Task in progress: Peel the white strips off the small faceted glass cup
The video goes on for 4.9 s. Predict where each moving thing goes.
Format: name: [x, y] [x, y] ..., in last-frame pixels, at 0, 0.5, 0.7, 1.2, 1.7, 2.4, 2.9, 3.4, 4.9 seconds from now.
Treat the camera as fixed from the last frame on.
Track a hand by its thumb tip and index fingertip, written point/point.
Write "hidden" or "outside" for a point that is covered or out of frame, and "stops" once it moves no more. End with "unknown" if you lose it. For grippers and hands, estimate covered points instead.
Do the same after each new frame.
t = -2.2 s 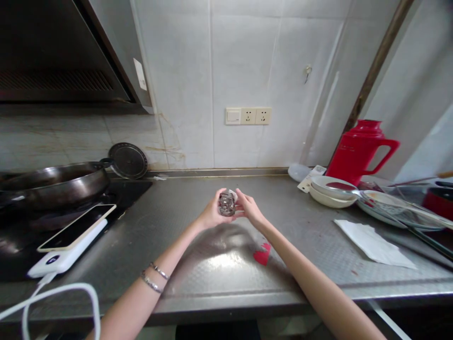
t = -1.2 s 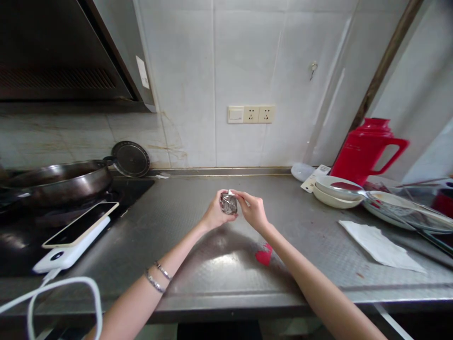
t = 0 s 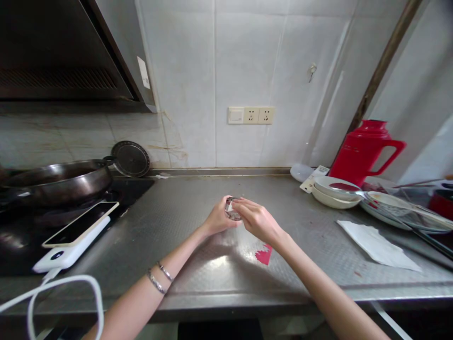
small faceted glass cup: [233, 209] [230, 202] [227, 201] [229, 200] [224, 200] [232, 201] [228, 199] [231, 200] [229, 205]
small white strip: [231, 207] [229, 194] [228, 196] [235, 186] [224, 197] [240, 190] [236, 201] [242, 186] [234, 193]
left hand: [239, 223]/[235, 199] [239, 215]/[230, 198] [238, 213]/[228, 196] [237, 212]/[228, 196] [238, 211]/[227, 197] [242, 212]/[232, 198] [243, 208]/[229, 197] [241, 206]/[235, 201] [239, 220]/[229, 195]
right hand: [241, 209]/[230, 209] [236, 201]/[227, 195] [238, 206]/[226, 199] [238, 197]/[229, 193] [234, 206]/[222, 202] [246, 196]/[238, 192] [244, 208]/[235, 203] [246, 188]/[240, 187] [237, 195]/[233, 199]

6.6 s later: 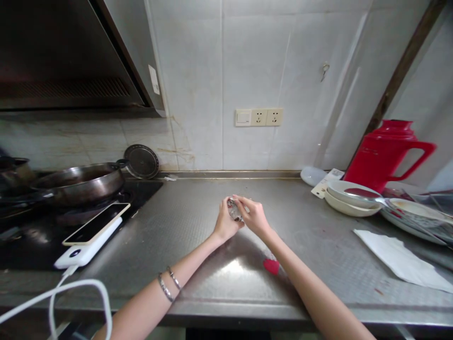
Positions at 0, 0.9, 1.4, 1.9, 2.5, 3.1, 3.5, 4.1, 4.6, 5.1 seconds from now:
small faceted glass cup: [234, 210] [233, 210] [235, 206] [236, 203] [231, 203] [231, 206] [229, 202] [232, 201] [237, 199] [233, 207]
small white strip: [231, 199] [231, 201] [239, 191] [239, 193] [237, 199] hidden hidden [234, 193] [241, 189] [238, 194]
left hand: [243, 222]/[233, 199] [248, 220]/[234, 200] [247, 216]/[233, 198] [248, 212]/[237, 197] [244, 211]/[233, 199] [244, 213]/[234, 199] [241, 209]/[236, 203] [242, 205]/[237, 203] [239, 212]/[227, 191] [244, 220]/[228, 190]
right hand: [237, 202]/[231, 200] [238, 204]/[229, 201] [242, 190]/[238, 194] [244, 194]/[237, 194] [243, 201]/[234, 197] [237, 206]/[226, 203] [238, 204]/[227, 198] [241, 198]/[233, 193] [235, 208]/[237, 190] [240, 196]/[234, 198]

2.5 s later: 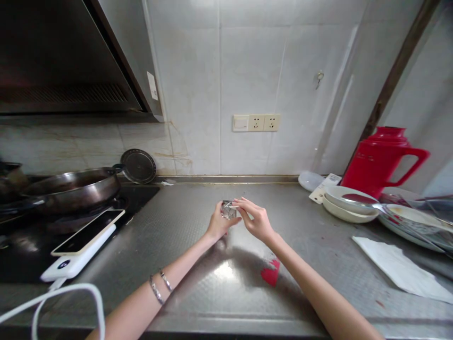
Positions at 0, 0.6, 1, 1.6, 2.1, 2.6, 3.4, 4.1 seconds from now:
small white strip: [234, 207] hidden hidden [232, 200] [239, 196] [235, 200] [230, 209] [230, 209]
left hand: [241, 218]/[230, 206] [241, 221]/[231, 206] [239, 216]/[233, 210] [239, 212]/[235, 210] [236, 220]/[225, 198] [241, 228]/[226, 197] [237, 219]/[224, 201] [237, 220]/[225, 203]
right hand: [240, 208]/[231, 205] [234, 214]/[223, 211] [235, 212]/[224, 206] [238, 206]/[230, 200] [232, 215]/[234, 197] [238, 203]/[232, 204] [236, 214]/[228, 207] [236, 211]/[229, 211]

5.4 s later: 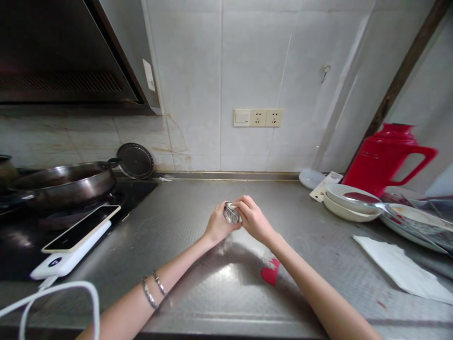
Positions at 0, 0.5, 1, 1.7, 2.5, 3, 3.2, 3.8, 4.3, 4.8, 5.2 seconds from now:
small white strip: [233, 206] [238, 200] [229, 215] [234, 207] [234, 209] [232, 211] [229, 214] [225, 218] [235, 207] [242, 197] [233, 201]
left hand: [241, 223]/[233, 210] [243, 223]/[234, 209] [237, 218]/[230, 209] [241, 218]/[233, 205] [241, 223]/[234, 210] [242, 228]/[236, 212] [237, 221]/[233, 210] [234, 220]/[232, 211] [241, 218]/[232, 208] [242, 217]/[232, 207] [240, 210]/[237, 207]
right hand: [237, 208]/[229, 209] [243, 203]/[236, 203] [235, 216]/[226, 217] [240, 208]/[230, 208] [238, 210]/[231, 212] [237, 211]/[229, 212] [235, 216]/[226, 216] [232, 219]/[222, 221] [240, 209]/[232, 209] [248, 200]/[241, 199] [237, 225]/[230, 202]

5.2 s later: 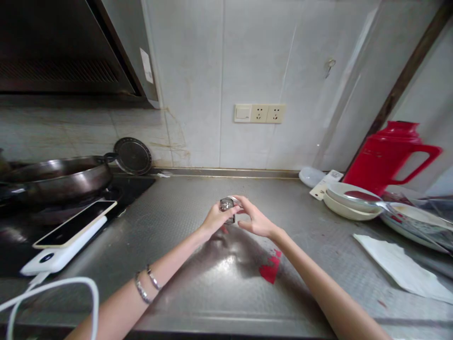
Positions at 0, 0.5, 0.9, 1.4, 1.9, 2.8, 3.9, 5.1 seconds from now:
small faceted glass cup: [227, 206] [231, 206] [231, 207] [233, 212] [232, 211] [233, 216] [228, 210] [226, 206]
left hand: [239, 207]/[236, 204] [236, 202]/[236, 202] [243, 223]/[226, 190] [245, 227]/[232, 196] [243, 225]/[229, 198] [242, 228]/[234, 206] [240, 222]/[228, 199] [240, 214]/[229, 203]
right hand: [237, 222]/[230, 198] [231, 219]/[233, 195] [232, 211]/[234, 195] [243, 196]/[238, 200] [238, 205]/[230, 199] [235, 208]/[227, 205] [239, 217]/[222, 212] [240, 205]/[233, 204]

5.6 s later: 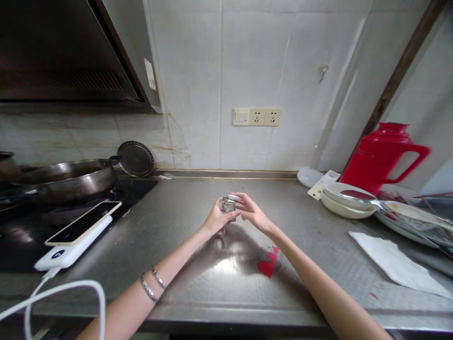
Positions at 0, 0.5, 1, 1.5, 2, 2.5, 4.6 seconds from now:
small faceted glass cup: [228, 205] [233, 203] [233, 207] [234, 211] [232, 213] [235, 214] [232, 211]
small white strip: [234, 196] [238, 192] [235, 194] [237, 195] [231, 202] [234, 199] [243, 190]
left hand: [240, 211]/[230, 200] [238, 223]/[225, 191] unknown
right hand: [238, 212]/[231, 197] [230, 216]/[235, 193] [237, 199]/[232, 199] [242, 197]/[236, 204] [238, 203]/[232, 209] [239, 200]/[235, 208] [247, 194]/[244, 200]

